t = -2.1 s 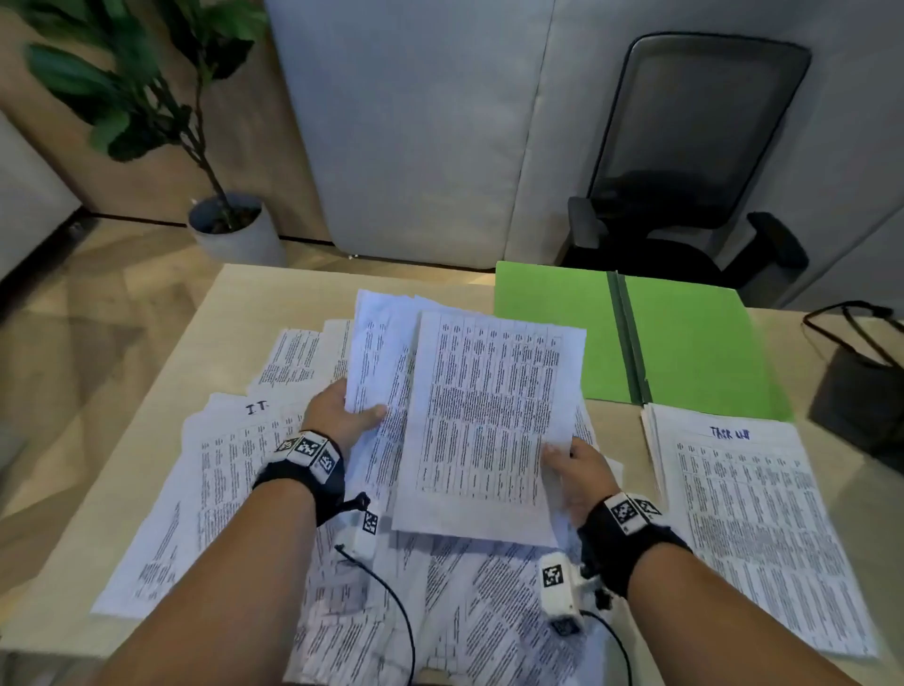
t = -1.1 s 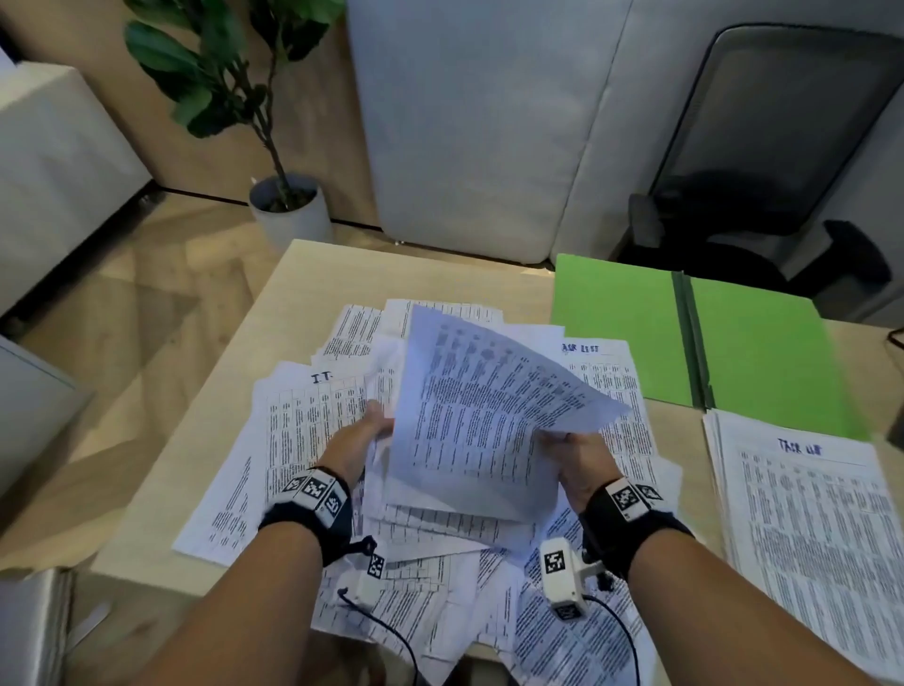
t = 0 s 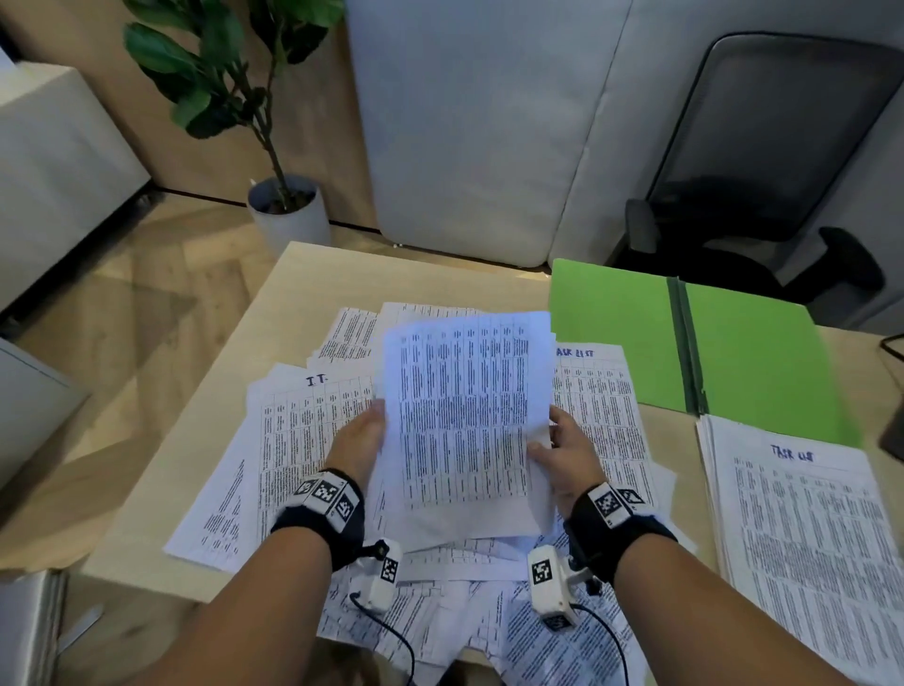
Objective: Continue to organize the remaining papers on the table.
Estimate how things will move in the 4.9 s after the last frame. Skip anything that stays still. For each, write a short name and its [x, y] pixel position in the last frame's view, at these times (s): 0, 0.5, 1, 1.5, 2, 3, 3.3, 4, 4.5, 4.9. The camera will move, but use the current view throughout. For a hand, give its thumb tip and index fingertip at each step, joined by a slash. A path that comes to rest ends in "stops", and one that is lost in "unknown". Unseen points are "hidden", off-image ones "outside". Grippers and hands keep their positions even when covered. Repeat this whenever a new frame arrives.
first batch of printed papers: [466, 421] [495, 315] [426, 381] [477, 387] [488, 444] [496, 419] [513, 382] [446, 436] [434, 340] [430, 370]
printed sheets headed IT: [299, 431] [299, 431] [299, 431] [329, 456] [352, 445] [377, 330] [355, 375] hidden hidden hidden
left hand: [398, 400]/[403, 406] [407, 372]/[403, 314] [339, 423]/[315, 360] [328, 496]/[250, 447] [320, 468]/[283, 421] [325, 389]/[338, 364] [302, 382]/[279, 343] [384, 437]/[377, 414] [372, 382]/[329, 327] [363, 377]/[336, 336]
right hand: [526, 447]/[536, 406] [513, 391]/[533, 340] [480, 398]/[493, 363] [529, 399]/[531, 388] [545, 458]/[542, 454] [558, 437]/[551, 422] [564, 418]/[565, 411] [499, 447]/[508, 416] [486, 388]/[506, 331] [500, 386]/[508, 334]

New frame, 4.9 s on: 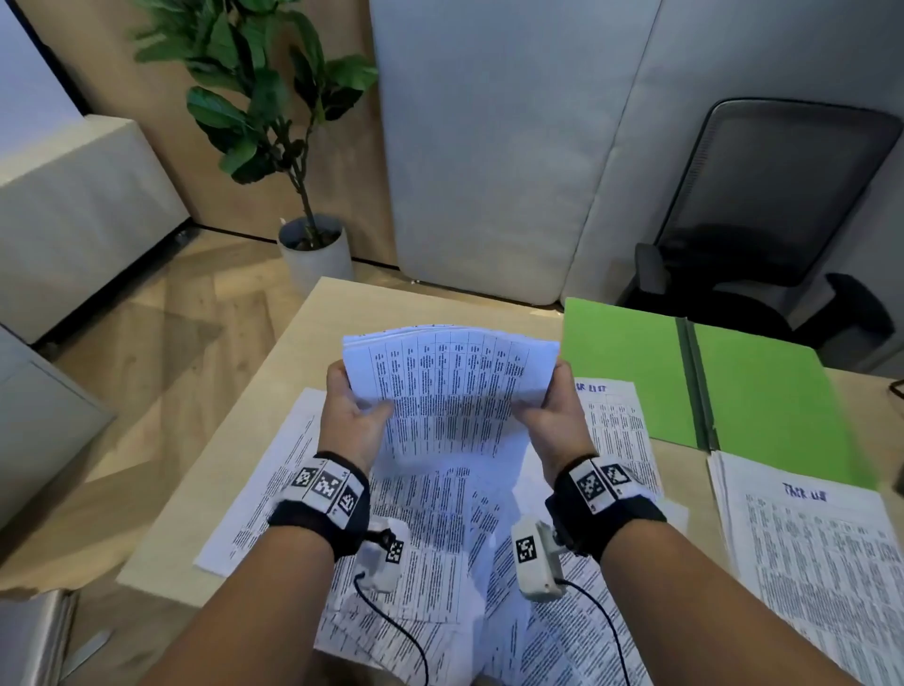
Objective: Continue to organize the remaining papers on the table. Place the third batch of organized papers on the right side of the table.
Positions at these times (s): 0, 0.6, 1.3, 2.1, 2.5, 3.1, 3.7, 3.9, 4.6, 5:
first batch of printed papers: [452, 396] [537, 386] [815, 557] [818, 581] stops
batch of papers headed Task List: hidden hidden [402, 505] [402, 505] [402, 505] [402, 505] [440, 522] [476, 529] [522, 485] [542, 477]
left hand: [391, 401]/[368, 363] [460, 425]/[458, 395] [746, 582]/[739, 556] [756, 577]/[735, 524] [698, 547]/[684, 509] [445, 513]/[438, 474] [423, 537]/[372, 456] [415, 502]/[391, 464] [448, 447]/[443, 453] [443, 456]/[438, 446]
right hand: [517, 413]/[525, 365] [618, 443]/[613, 415] outside/[891, 579] [901, 624]/outside [825, 596]/[812, 538] [588, 523]/[583, 503] [523, 506]/[555, 463] [567, 506]/[566, 463] [578, 482]/[604, 456] [604, 480]/[604, 479]

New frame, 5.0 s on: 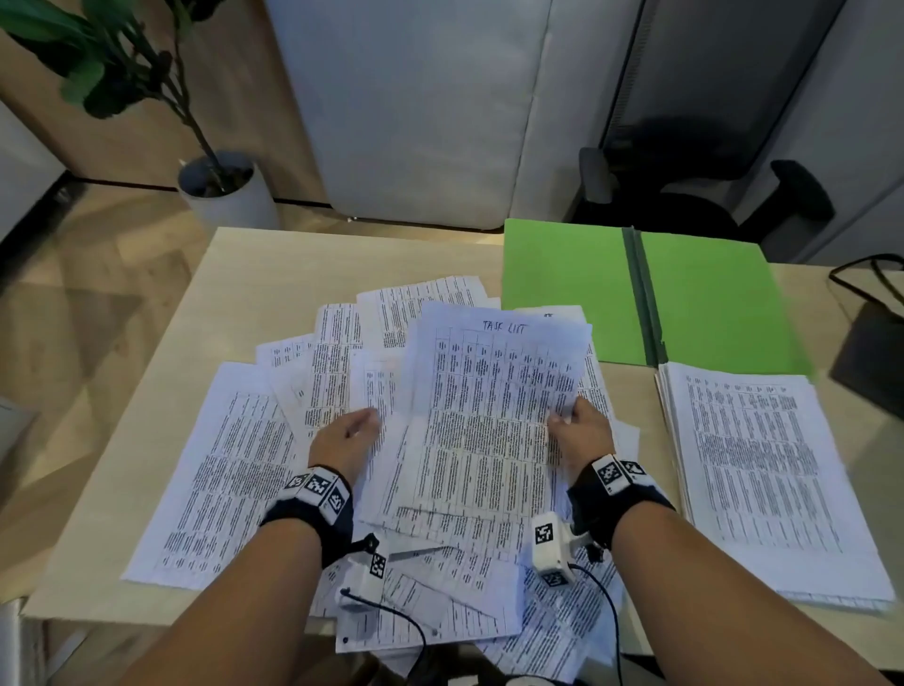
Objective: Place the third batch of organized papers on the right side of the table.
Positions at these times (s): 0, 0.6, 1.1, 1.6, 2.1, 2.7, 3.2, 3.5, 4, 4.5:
batch of papers headed Task List: [487, 424] [475, 420] [505, 457] [468, 448] [419, 359] [400, 331] [427, 379] [461, 473] [400, 386] [447, 347]
left hand: [379, 418]/[375, 407] [387, 401]/[382, 365] [401, 417]/[369, 365] [410, 457]/[391, 452] [353, 407]/[336, 379] [329, 386]/[319, 357] [345, 419]/[336, 388] [340, 456]/[295, 430] [316, 382]/[340, 377] [370, 428]/[347, 410]
right hand: [553, 415]/[553, 415] [537, 410]/[550, 396] [566, 433]/[575, 437] [528, 434]/[526, 427] [520, 395]/[534, 376] [500, 325]/[519, 283] [493, 376]/[489, 360] [524, 433]/[513, 424] [469, 390]/[452, 384] [530, 332]/[506, 305]

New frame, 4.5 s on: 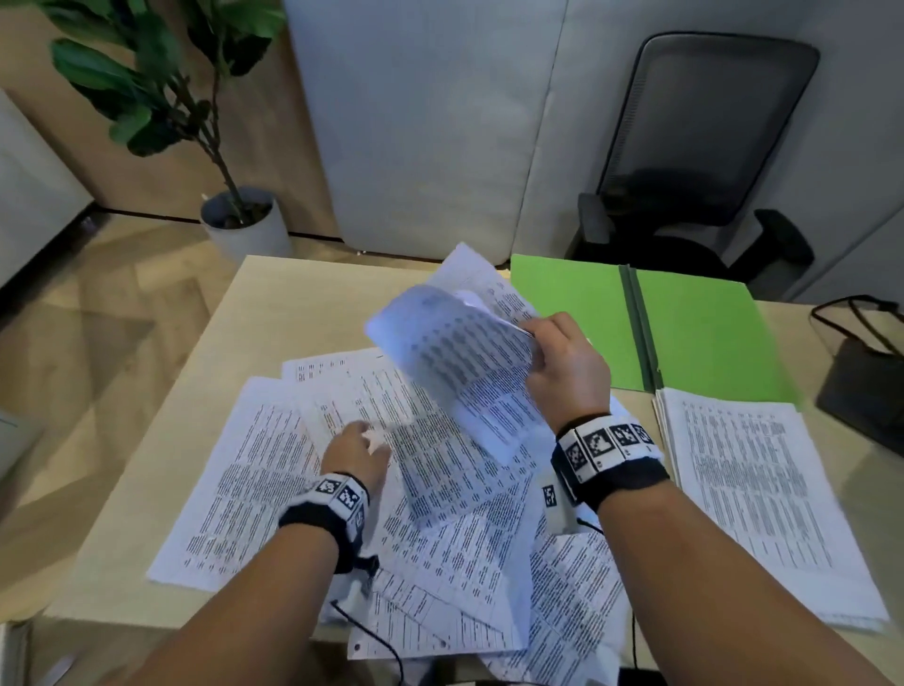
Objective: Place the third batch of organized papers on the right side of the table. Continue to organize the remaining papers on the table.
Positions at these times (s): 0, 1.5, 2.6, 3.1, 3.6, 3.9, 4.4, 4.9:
batch of papers headed Task List: [466, 361] [461, 433] [457, 372] [432, 388] [466, 361] [601, 428] [771, 503] [767, 504]
left hand: [386, 441]/[364, 424] [355, 442]/[350, 403] [383, 390]/[376, 348] [371, 407]/[350, 371] [395, 415]/[379, 371] [530, 450]/[538, 400] [699, 516]/[697, 482] [685, 511]/[680, 480]
right hand: [539, 351]/[518, 327] [530, 391]/[523, 366] [503, 401]/[517, 359] [508, 402]/[507, 355] [549, 410]/[548, 397] [681, 475]/[668, 424] [864, 544]/[846, 483] [814, 540]/[786, 497]

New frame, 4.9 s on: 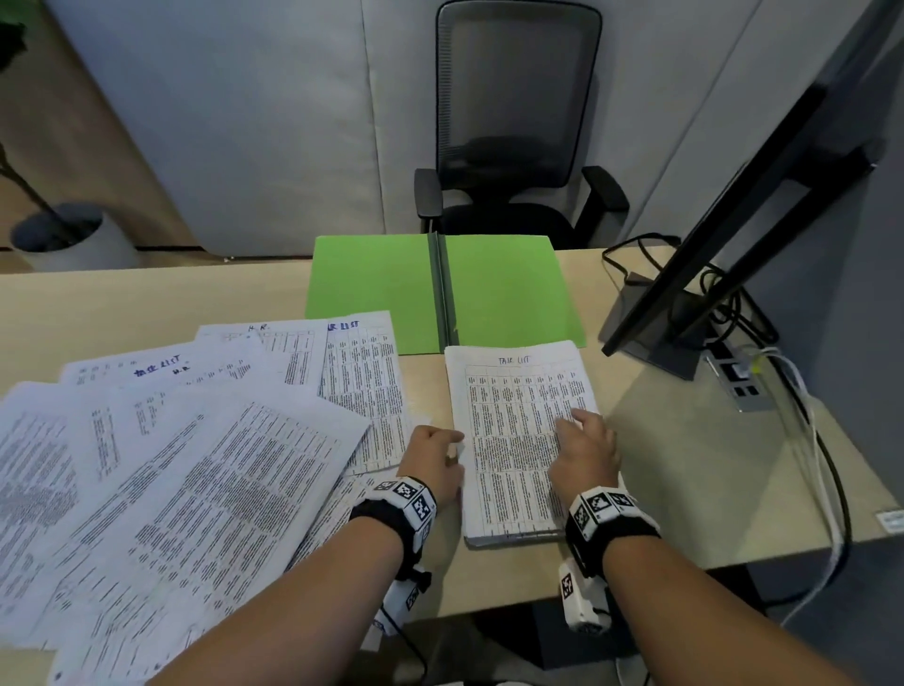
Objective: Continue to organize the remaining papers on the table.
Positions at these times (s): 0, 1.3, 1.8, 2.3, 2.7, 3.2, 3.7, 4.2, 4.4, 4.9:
batch of papers headed Task List: [520, 438] [559, 435] stops
batch of printed papers with blank top margin: [233, 502] [291, 499] [302, 487] [320, 450] [362, 452] [312, 436] [304, 481] [348, 473] [346, 451] [317, 511]
left hand: [458, 461]/[459, 432] [132, 492]/[116, 461] [137, 466]/[124, 457] [167, 459]/[153, 423] [179, 498]/[161, 466] [128, 456]/[115, 440] [102, 440]/[119, 428] [166, 460]/[155, 452] [130, 459]/[135, 450] [95, 487]/[98, 461]
right hand: [572, 463]/[554, 429] [282, 417]/[282, 395] [282, 423]/[283, 413] [313, 418]/[324, 423] [368, 425]/[361, 409] [299, 411]/[306, 401] [282, 436]/[281, 414] [327, 426]/[338, 424] [322, 409]/[342, 418] [286, 445]/[270, 437]

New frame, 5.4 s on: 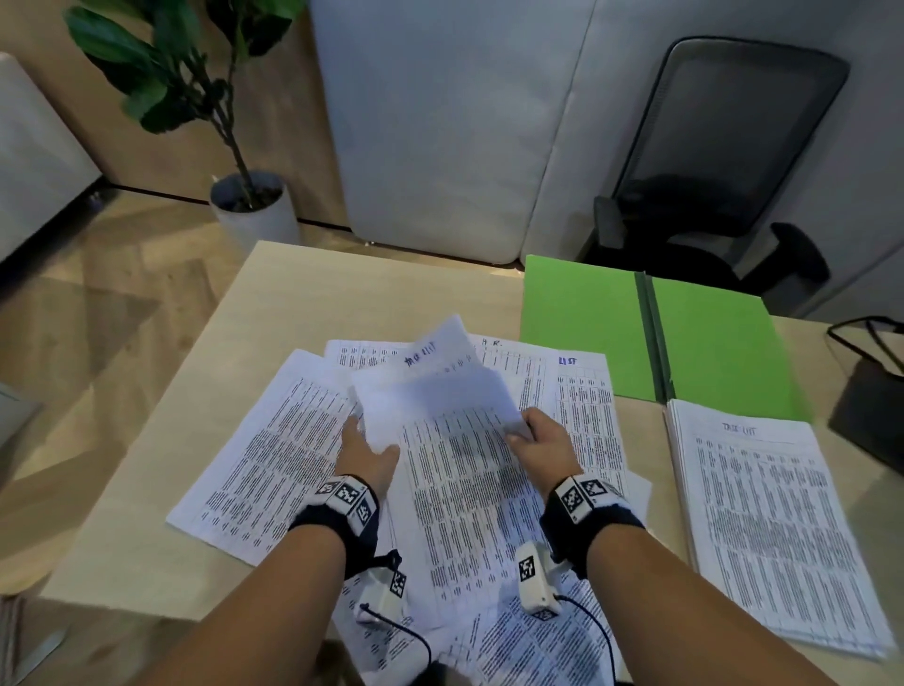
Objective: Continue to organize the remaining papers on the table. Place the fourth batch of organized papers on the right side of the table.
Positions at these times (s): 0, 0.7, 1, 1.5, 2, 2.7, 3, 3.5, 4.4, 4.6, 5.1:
batch of printed papers with blank top margin: [452, 488] [457, 371] [474, 386] [468, 372] [463, 367] [705, 488] [766, 516] [769, 523] [781, 523] stops
single printed sheet: [268, 455] [268, 455] [268, 455] [268, 455] [268, 455] [268, 455] [268, 455] [268, 455] [268, 455] [287, 440] [401, 482]
loose spread of printed papers: [558, 396] [558, 396] [558, 396] [558, 396] [558, 396] [558, 396] [558, 396] [558, 396] [558, 396] [483, 518] [507, 518]
left hand: [393, 444]/[352, 413] [394, 385]/[386, 349] [403, 390]/[397, 360] [403, 395]/[395, 356] [395, 408]/[385, 380] [642, 502]/[639, 475] [709, 528]/[693, 499] [708, 529]/[681, 497] [391, 484]/[379, 448] [340, 485]/[309, 441] [378, 480]/[374, 430]
right hand: [508, 433]/[507, 433] [525, 390]/[536, 348] [527, 399]/[540, 361] [530, 408]/[544, 361] [532, 427]/[528, 419] [799, 528]/[780, 485] [862, 568]/[852, 510] [845, 570]/[830, 520] [546, 494]/[555, 448] [476, 529]/[494, 455] [543, 497]/[546, 434]

